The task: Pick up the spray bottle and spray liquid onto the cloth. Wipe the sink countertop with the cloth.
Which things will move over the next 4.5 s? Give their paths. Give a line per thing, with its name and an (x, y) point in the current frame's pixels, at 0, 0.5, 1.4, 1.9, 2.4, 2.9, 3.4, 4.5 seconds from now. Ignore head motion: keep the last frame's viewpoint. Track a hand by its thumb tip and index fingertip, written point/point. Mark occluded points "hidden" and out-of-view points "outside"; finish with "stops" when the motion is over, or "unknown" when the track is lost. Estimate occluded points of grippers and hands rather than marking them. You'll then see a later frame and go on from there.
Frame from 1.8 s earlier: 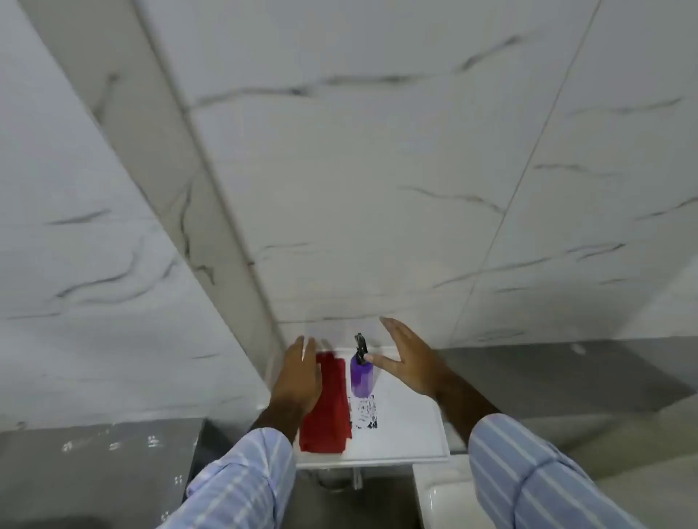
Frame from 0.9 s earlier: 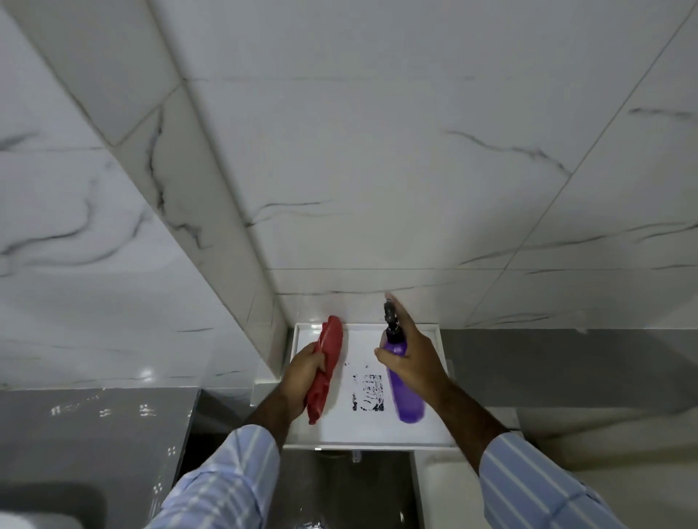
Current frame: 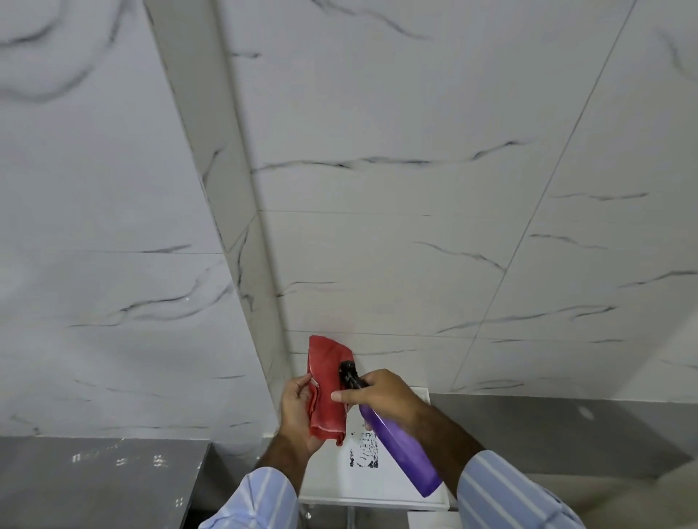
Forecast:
red cloth: (328, 388) (323, 391) (310, 404) (300, 440) (305, 446) (216, 519) (23, 523) (28, 468)
purple spray bottle: (394, 436) (393, 430) (362, 402) (361, 410) (364, 414) (364, 414) hidden hidden
left hand: (315, 377)/(341, 376) (312, 379)/(334, 374) (299, 394)/(320, 391) (289, 431)/(311, 430) (297, 429)/(315, 431) (219, 509)/(251, 489) (27, 528)/(28, 524) outside
right hand: (330, 400)/(347, 403) (335, 393)/(349, 398) (348, 375)/(345, 363) (347, 386)/(348, 375) (349, 387)/(380, 358) (241, 450)/(252, 455) (76, 482)/(87, 476) (96, 464)/(90, 459)

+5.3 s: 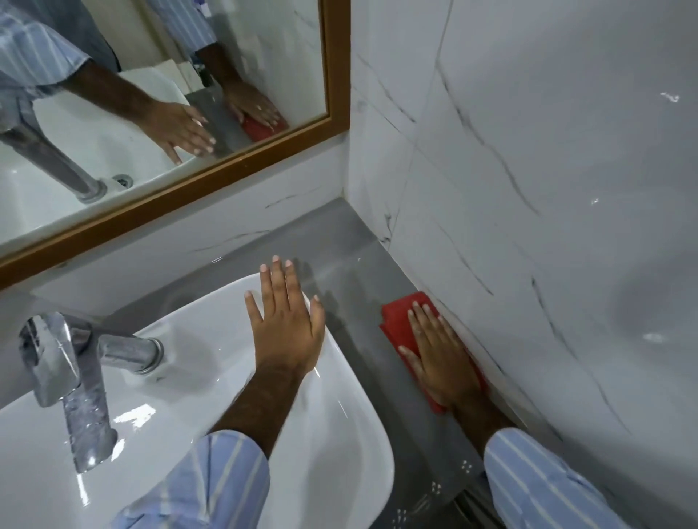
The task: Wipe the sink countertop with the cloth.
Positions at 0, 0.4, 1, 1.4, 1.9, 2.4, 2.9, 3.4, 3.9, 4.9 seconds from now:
red cloth: (425, 344) (410, 322) (411, 366) (458, 408) (467, 421) (445, 423) (432, 449) (407, 481) outside outside
left hand: (313, 296)/(286, 264) (312, 298)/(285, 265) (311, 299)/(284, 266) (312, 297)/(283, 266) (309, 297)/(283, 265) (336, 337)/(307, 297) (307, 455)/(274, 388) outside outside outside
right hand: (403, 348)/(414, 315) (390, 326)/(401, 295) (387, 366)/(403, 331) (431, 399)/(448, 367) (444, 416)/(466, 384) (419, 421)/(439, 382) (407, 448)/(432, 411) (378, 493)/(406, 448) outside/(319, 526) outside

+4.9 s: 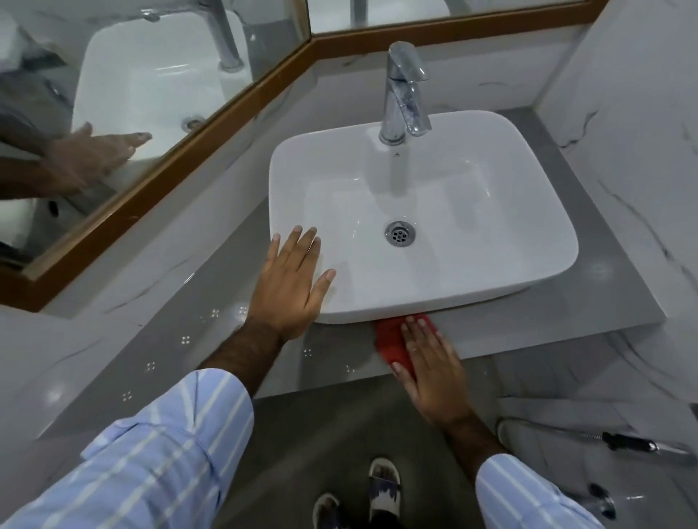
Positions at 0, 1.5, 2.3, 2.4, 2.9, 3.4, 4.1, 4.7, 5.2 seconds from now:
red cloth: (408, 344) (249, 317) (207, 349) (209, 338) (180, 383) (205, 378) (233, 355) (112, 421) (184, 386)
left hand: (331, 269)/(317, 242) outside outside outside outside outside outside outside outside
right hand: (394, 365)/(406, 328) (217, 320)/(232, 284) (176, 359)/(179, 320) (173, 340)/(190, 303) (147, 401)/(148, 359) (175, 378)/(200, 342) (205, 347)/(234, 313) (83, 457)/(75, 415) (171, 393)/(171, 353)

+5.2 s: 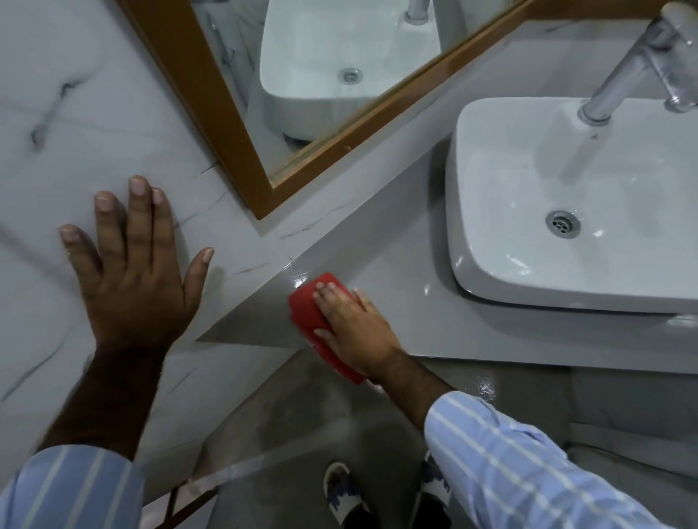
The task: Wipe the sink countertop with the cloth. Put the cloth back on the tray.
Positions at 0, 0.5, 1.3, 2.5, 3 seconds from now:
red cloth: (330, 325) (360, 324) (451, 322) outside outside
left hand: (200, 248)/(139, 193) (335, 294)/(312, 263) (414, 297)/(415, 284) outside outside
right hand: (320, 328)/(321, 291) (392, 334)/(425, 365) (491, 351)/(508, 343) outside outside

